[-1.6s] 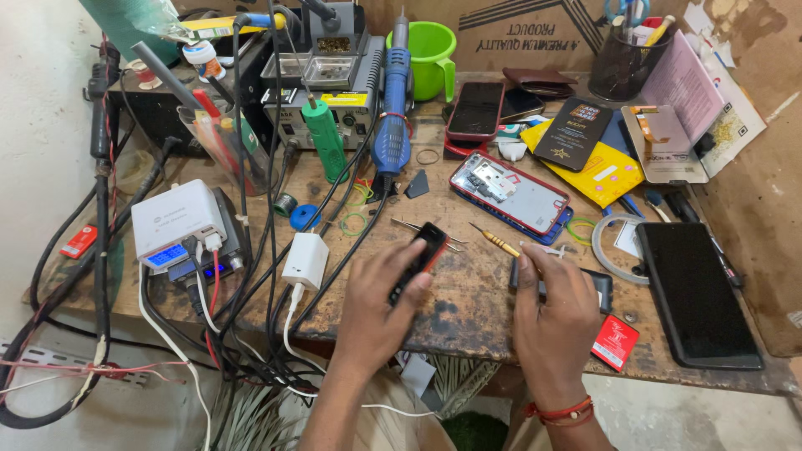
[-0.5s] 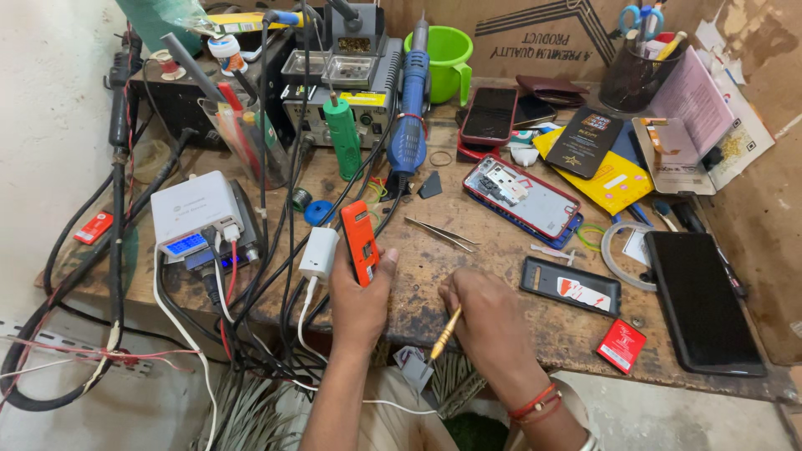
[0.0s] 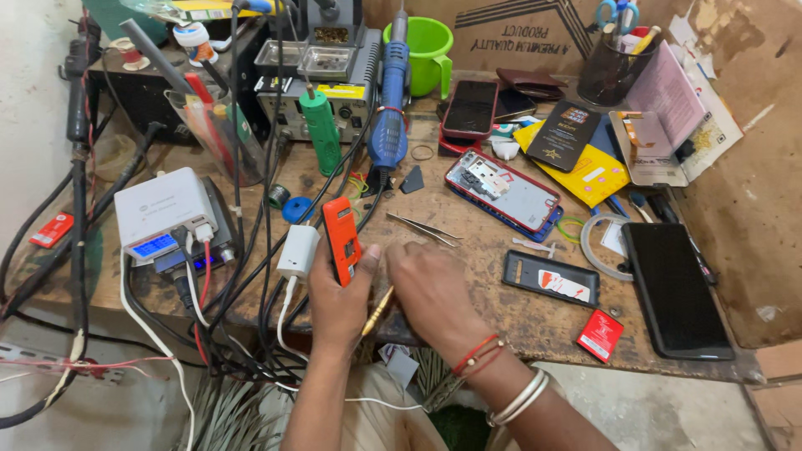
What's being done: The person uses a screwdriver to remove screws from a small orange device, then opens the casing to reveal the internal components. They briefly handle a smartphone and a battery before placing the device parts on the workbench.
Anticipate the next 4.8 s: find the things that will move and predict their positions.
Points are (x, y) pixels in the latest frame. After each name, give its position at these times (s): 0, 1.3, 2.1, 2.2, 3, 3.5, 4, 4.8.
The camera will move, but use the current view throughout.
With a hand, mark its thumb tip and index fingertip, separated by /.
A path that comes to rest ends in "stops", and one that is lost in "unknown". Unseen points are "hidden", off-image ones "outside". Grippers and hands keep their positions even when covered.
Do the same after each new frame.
orange and black keypad phone: (343, 241) (375, 265) (380, 294) (382, 293) (388, 301) stops
small gold screwdriver: (377, 311) (456, 300) (456, 278) (451, 285) (450, 279) (438, 278) (437, 273) (451, 277)
left hand: (377, 249)/(360, 243) (373, 263)/(356, 247) (353, 253)/(410, 238) (354, 252)/(411, 237) (388, 276)/(413, 240) (387, 283)/(411, 245) (395, 277)/(416, 242) (393, 274)/(413, 243)
right hand: (403, 270)/(402, 267) (421, 294)/(408, 292) (465, 291)/(464, 280) (462, 294)/(461, 282) (451, 278)/(457, 278) (442, 291)/(438, 269) (441, 272)/(457, 285) (430, 276)/(454, 259)

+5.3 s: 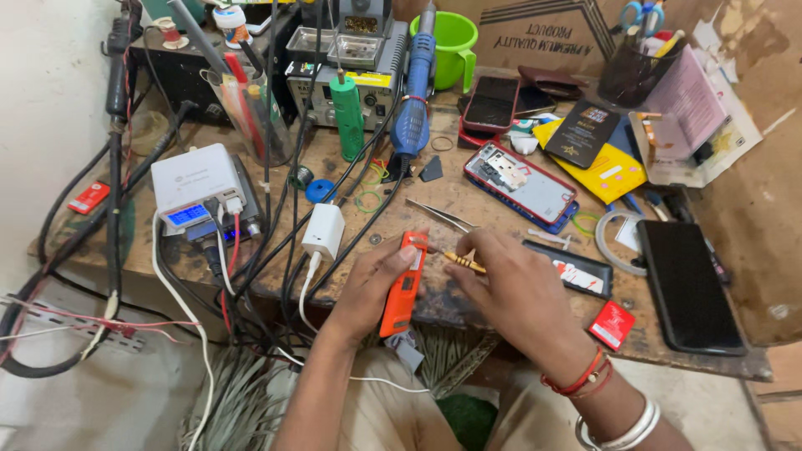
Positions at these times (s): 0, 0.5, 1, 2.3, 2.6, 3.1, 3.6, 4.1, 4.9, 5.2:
orange and black keypad phone: (403, 286) (395, 290) (389, 292) (420, 288) (389, 268) (385, 269) (395, 274) (395, 275) (404, 285) (405, 281)
small gold screwdriver: (464, 262) (455, 267) (445, 266) (535, 253) (470, 247) (492, 236) (513, 234) (447, 256) (464, 267) (461, 265)
left hand: (411, 251)/(429, 230) (395, 252)/(420, 240) (392, 254)/(417, 240) (437, 254)/(429, 232) (386, 228)/(399, 217) (375, 225)/(398, 219) (394, 240)/(411, 224) (395, 249)/(410, 220) (415, 258)/(430, 232) (413, 254)/(429, 231)
right hand: (449, 265)/(464, 254) (442, 269)/(460, 261) (438, 273)/(456, 258) (516, 254)/(533, 254) (453, 270)/(473, 262) (490, 253)/(506, 244) (520, 240)/(529, 251) (452, 263)/(451, 254) (452, 270)/(464, 259) (451, 264)/(472, 271)

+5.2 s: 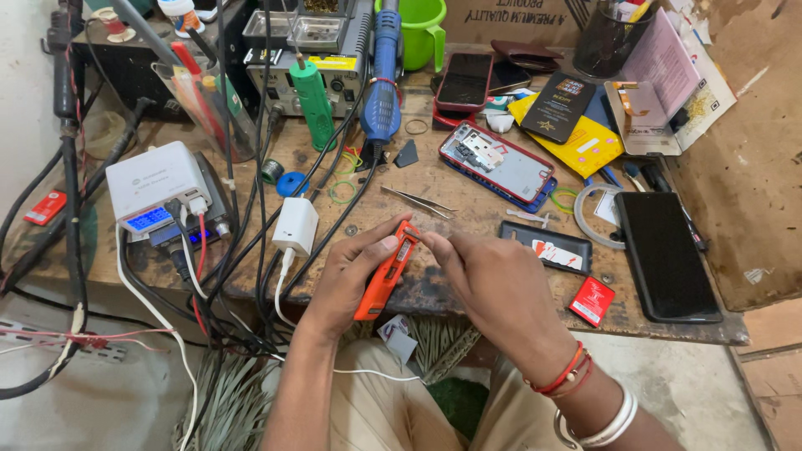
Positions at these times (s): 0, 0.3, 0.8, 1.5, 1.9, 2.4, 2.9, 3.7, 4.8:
small gold screwdriver: (441, 250) (437, 248) hidden hidden (456, 248) hidden hidden (421, 240) (429, 237)
left hand: (393, 242)/(409, 218) (396, 244)/(413, 222) (397, 238)/(415, 229) (385, 241)/(400, 214) (394, 249)/(405, 221) (388, 249)/(407, 222) (386, 240)/(402, 213) (383, 243)/(398, 212) (376, 231)/(392, 206)
right hand: (432, 250)/(453, 256) (431, 254)/(448, 243) (416, 249)/(437, 247) (422, 254)/(425, 236) (448, 234)/(428, 237) (433, 258)/(423, 234) (408, 239)/(443, 248) (423, 235)/(440, 263) (406, 251)/(434, 238)

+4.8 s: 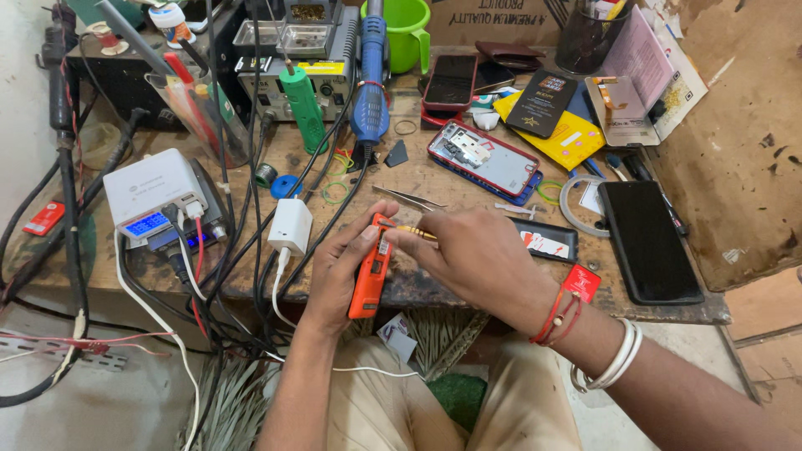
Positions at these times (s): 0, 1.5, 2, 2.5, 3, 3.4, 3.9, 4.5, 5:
orange and black keypad phone: (372, 267) (382, 270) (383, 270) (384, 268) (403, 249) (397, 251) (394, 248) (395, 242) (396, 242)
small gold screwdriver: (421, 233) (440, 231) (436, 232) (431, 232) (469, 246) (476, 246) (480, 223) stops
left hand: (370, 230)/(385, 205) (386, 232)/(398, 209) (387, 231)/(400, 208) (390, 232)/(400, 212) (419, 254)/(420, 227) (411, 263)/(401, 222) (414, 260)/(412, 237) (417, 249)/(409, 224) (418, 249)/(410, 223)
right hand: (400, 247)/(427, 234) (412, 237)/(431, 215) (412, 237)/(431, 217) (415, 240)/(433, 222) (463, 255)/(467, 241) (468, 256)/(476, 242) (467, 242)/(484, 228) (443, 233)/(470, 229) (439, 234)/(469, 228)

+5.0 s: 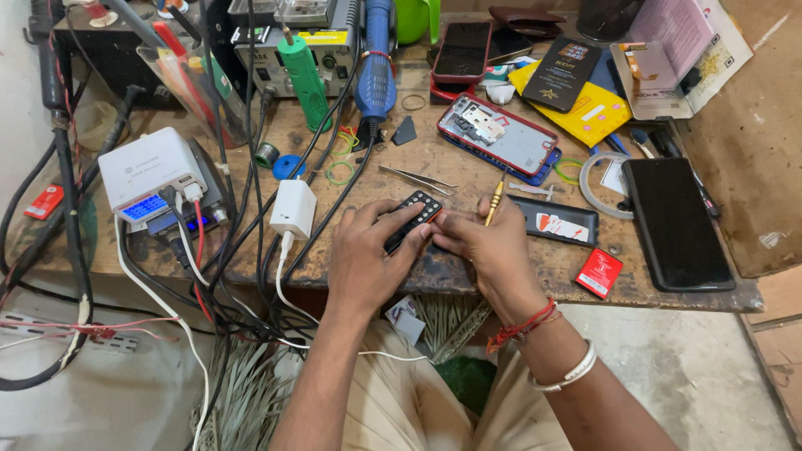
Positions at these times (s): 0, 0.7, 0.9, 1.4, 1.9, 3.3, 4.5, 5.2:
orange and black keypad phone: (403, 224) (402, 225) (402, 226) (392, 218) (395, 218) (362, 224) (388, 234) (385, 236)
small gold screwdriver: (494, 205) (492, 208) (490, 204) (480, 187) (495, 200) (460, 181) (474, 171) (474, 171)
left hand: (427, 232)/(418, 205) (423, 233)/(417, 206) (423, 234)/(417, 209) (417, 228)/(407, 197) (411, 223)/(395, 186) (356, 216)/(340, 174) (408, 255)/(377, 202) (387, 234)/(375, 199)
right hand: (449, 215)/(479, 209) (449, 215)/(483, 209) (447, 214)/(480, 206) (490, 211)/(489, 178) (484, 217)/(495, 198) (465, 195)/(469, 156) (397, 229)/(396, 211) (397, 259)/(399, 236)

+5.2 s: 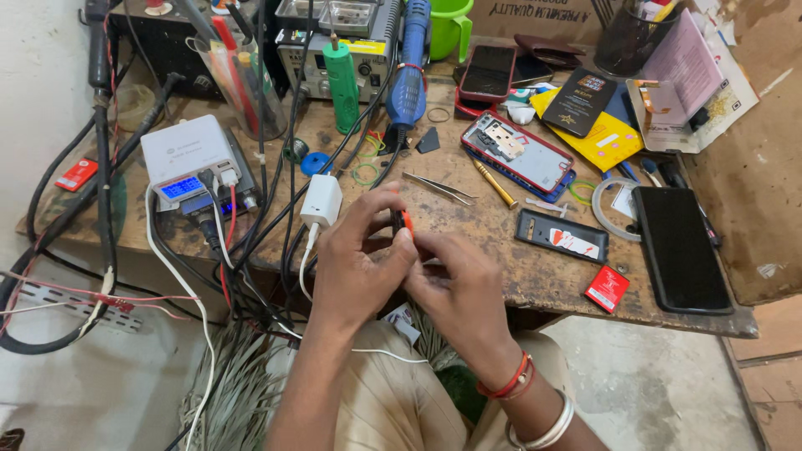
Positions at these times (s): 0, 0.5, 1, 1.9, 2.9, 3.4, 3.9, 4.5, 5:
orange and black keypad phone: (402, 238) (401, 235) (401, 238) (394, 234) (423, 285) (444, 293) (443, 289) (444, 362) (454, 404)
left hand: (405, 236)/(397, 201) (398, 241)/(395, 209) (395, 240)/(396, 210) (405, 241)/(390, 213) (445, 299)/(401, 258) (466, 311)/(431, 285) (477, 313)/(430, 292) (390, 369)/(406, 309) (380, 417)/(404, 360)
right hand: (412, 261)/(415, 239) (404, 269)/(410, 245) (404, 270)/(411, 245) (400, 276)/(407, 243) (445, 306)/(437, 273) (455, 320)/(451, 276) (450, 306)/(453, 276) (426, 385)/(458, 306) (452, 404)/(467, 345)

